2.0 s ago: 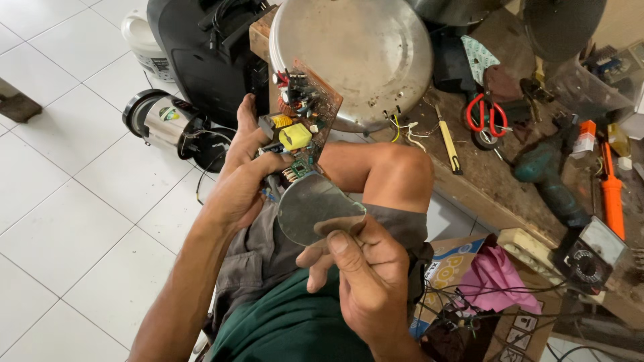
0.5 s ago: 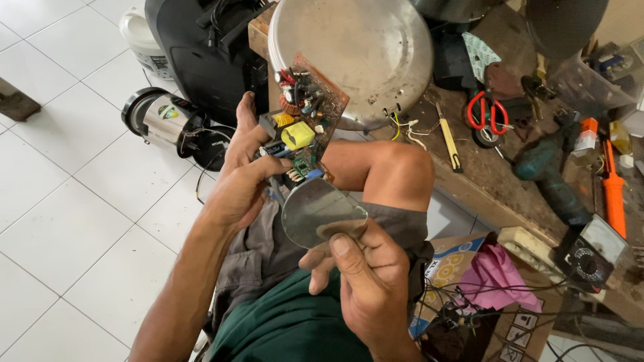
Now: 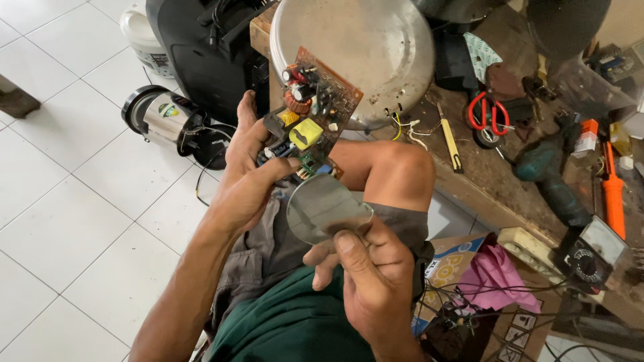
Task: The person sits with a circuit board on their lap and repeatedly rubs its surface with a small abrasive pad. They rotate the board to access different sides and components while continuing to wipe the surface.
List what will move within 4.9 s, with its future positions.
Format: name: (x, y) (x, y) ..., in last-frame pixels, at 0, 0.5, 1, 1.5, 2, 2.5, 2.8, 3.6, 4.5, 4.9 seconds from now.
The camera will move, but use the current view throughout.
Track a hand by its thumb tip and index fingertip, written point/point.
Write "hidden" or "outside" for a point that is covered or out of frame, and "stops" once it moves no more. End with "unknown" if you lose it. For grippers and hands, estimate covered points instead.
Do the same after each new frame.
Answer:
brown circuit board with yellow transformer: (309, 123) (308, 120) (306, 118) (306, 118) (305, 118) (302, 116) (296, 116) (288, 108) (299, 117) (305, 119)
round chipped glass lens: (326, 209) (326, 203) (329, 203) (326, 203) (325, 203) (323, 204) (337, 193) (385, 177) stops
left hand: (295, 169)/(300, 124) (293, 165)/(290, 115) (292, 164)/(284, 111) (292, 162)/(280, 111) (293, 162)/(281, 110) (296, 155)/(262, 102) (291, 149)/(256, 99) (295, 156)/(259, 100) (300, 171)/(280, 122) (304, 175)/(282, 123)
right hand: (343, 243)/(327, 236) (343, 235)/(329, 231) (345, 233)/(332, 230) (343, 233)/(325, 228) (342, 233)/(326, 229) (340, 235)/(323, 230) (351, 223)/(338, 219) (392, 203)/(382, 201) (390, 207)/(378, 203) (388, 207)/(379, 203)

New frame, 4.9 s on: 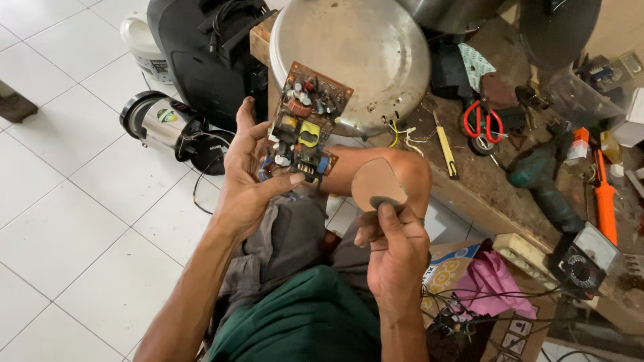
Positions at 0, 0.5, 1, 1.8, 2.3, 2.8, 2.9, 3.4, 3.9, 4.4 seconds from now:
brown circuit board with yellow transformer: (305, 128) (306, 139) (303, 149) (290, 167) (291, 168) (303, 168) (312, 169) (332, 156) (335, 158) (361, 171)
round chipped glass lens: (378, 185) (377, 184) (349, 191) (321, 201) (353, 177) (380, 165) (373, 169) (386, 188) (438, 181) (349, 243)
left hand: (304, 182)/(283, 131) (297, 184)/(289, 141) (305, 190)/(292, 156) (286, 170)/(290, 154) (279, 167)/(288, 157) (293, 171)/(299, 159) (301, 171)/(306, 156) (322, 166)/(323, 144) (327, 168)/(323, 146) (352, 190)/(345, 167)
right hand: (386, 213)/(376, 210) (386, 212)/(377, 206) (363, 214)/(351, 204) (335, 215)/(324, 203) (368, 203)/(358, 200) (382, 198)/(386, 180) (380, 203)/(383, 171) (395, 231)/(388, 215) (438, 222)/(434, 213) (366, 251)/(358, 239)

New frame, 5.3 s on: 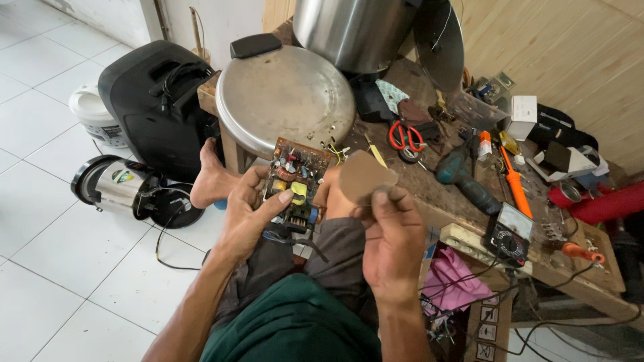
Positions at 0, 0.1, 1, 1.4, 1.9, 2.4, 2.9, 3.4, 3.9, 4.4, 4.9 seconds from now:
round chipped glass lens: (365, 178) (350, 185) (331, 204) (331, 205) (332, 206) (336, 209) (339, 213) stops
right hand: (379, 202)/(379, 200) (362, 210)/(364, 200) (351, 232)/(355, 221) (351, 233)/(357, 221) (351, 234)/(357, 223) (355, 238)/(360, 226) (358, 241)/(365, 234) (358, 247)/(364, 235) stops

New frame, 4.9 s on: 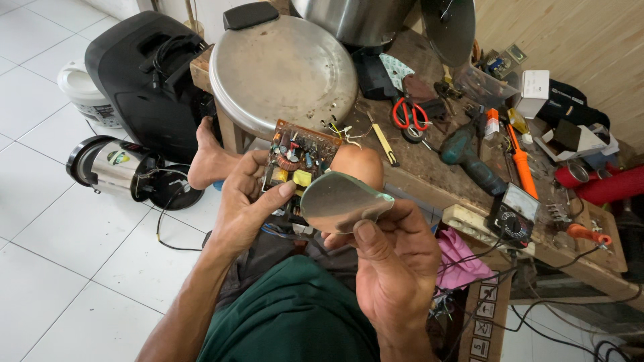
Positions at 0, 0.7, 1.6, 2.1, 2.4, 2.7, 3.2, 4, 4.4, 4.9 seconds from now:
brown circuit board with yellow transformer: (299, 173) (299, 173) (299, 171) (298, 172) (298, 173) (297, 173) (296, 174) (300, 186) stops
round chipped glass lens: (344, 202) (344, 202) (346, 203) (346, 204) (346, 205) (346, 208) (345, 209) (338, 214) stops
left hand: (292, 190)/(286, 167) (292, 190)/(286, 168) (291, 188)/(286, 163) (291, 189)/(285, 166) (290, 189)/(286, 164) (290, 188)/(284, 167) (286, 187)/(283, 164) (278, 187)/(292, 190) (282, 190)/(306, 175) (275, 191)/(291, 184)
right hand: (364, 234)/(372, 221) (363, 235)/(369, 223) (366, 235)/(373, 220) (366, 236)/(370, 220) (366, 236)/(372, 222) (367, 238)/(377, 225) (366, 240)/(375, 226) (361, 245)/(367, 234) stops

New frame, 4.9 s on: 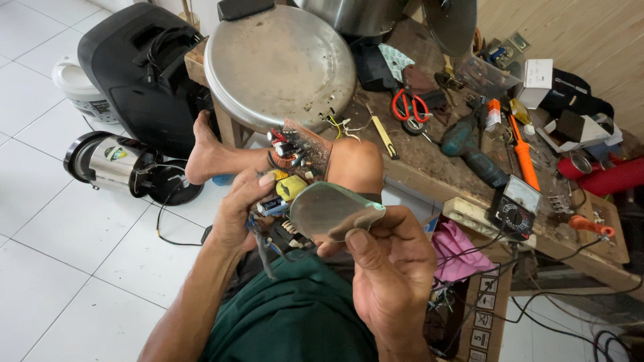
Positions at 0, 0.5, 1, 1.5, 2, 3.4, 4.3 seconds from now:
brown circuit board with yellow transformer: (296, 180) (286, 169) (289, 166) (296, 163) (296, 165) stops
round chipped glass lens: (334, 212) (327, 214) (327, 215) (408, 171) (405, 165) (365, 173) (374, 171)
left hand: (271, 185)/(288, 178) (269, 171)/(286, 153) (270, 172)/(281, 152) (293, 178)/(285, 154) (307, 180)/(288, 157) (316, 190)/(301, 158) (310, 197)/(295, 163)
right hand: (357, 243)/(363, 231) (349, 245)/(356, 231) (348, 245)/(357, 231) (418, 204)/(424, 195) (413, 190)/(421, 179) (377, 199)/(386, 188) (386, 195)/(393, 188)

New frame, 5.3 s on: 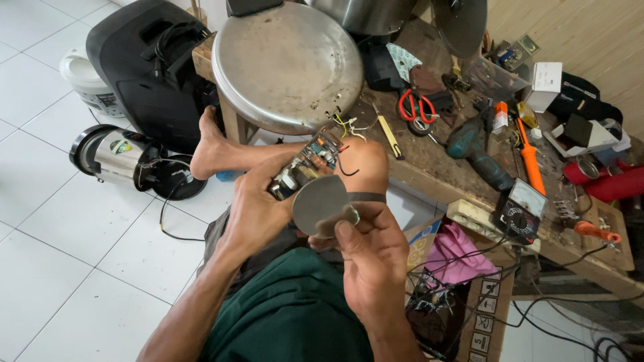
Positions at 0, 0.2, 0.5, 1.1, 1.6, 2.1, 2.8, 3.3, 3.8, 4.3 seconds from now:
brown circuit board with yellow transformer: (306, 166) (307, 167) (312, 172) (316, 171) (313, 167) (314, 161) (320, 173) (305, 161) stops
round chipped glass lens: (324, 206) (325, 212) (332, 218) (331, 214) (339, 209) (362, 175) (355, 121) (399, 127) (384, 170) (370, 183)
left hand: (312, 191)/(316, 165) (319, 194)/(320, 166) (318, 203)/(315, 171) (315, 202)/(315, 170) (318, 197)/(310, 170) (336, 187)/(311, 162) (290, 156)/(312, 162) (268, 150)/(291, 152) (260, 142)/(288, 145) (256, 144)/(288, 147)
right hand: (345, 231)/(348, 215) (348, 240)/(354, 222) (355, 247)/(365, 225) (354, 243)/(362, 223) (359, 237)/(365, 219) (373, 197)/(379, 190) (367, 141)/(375, 134) (403, 154)/(411, 146) (388, 195)/(390, 184) (375, 204)/(375, 193)

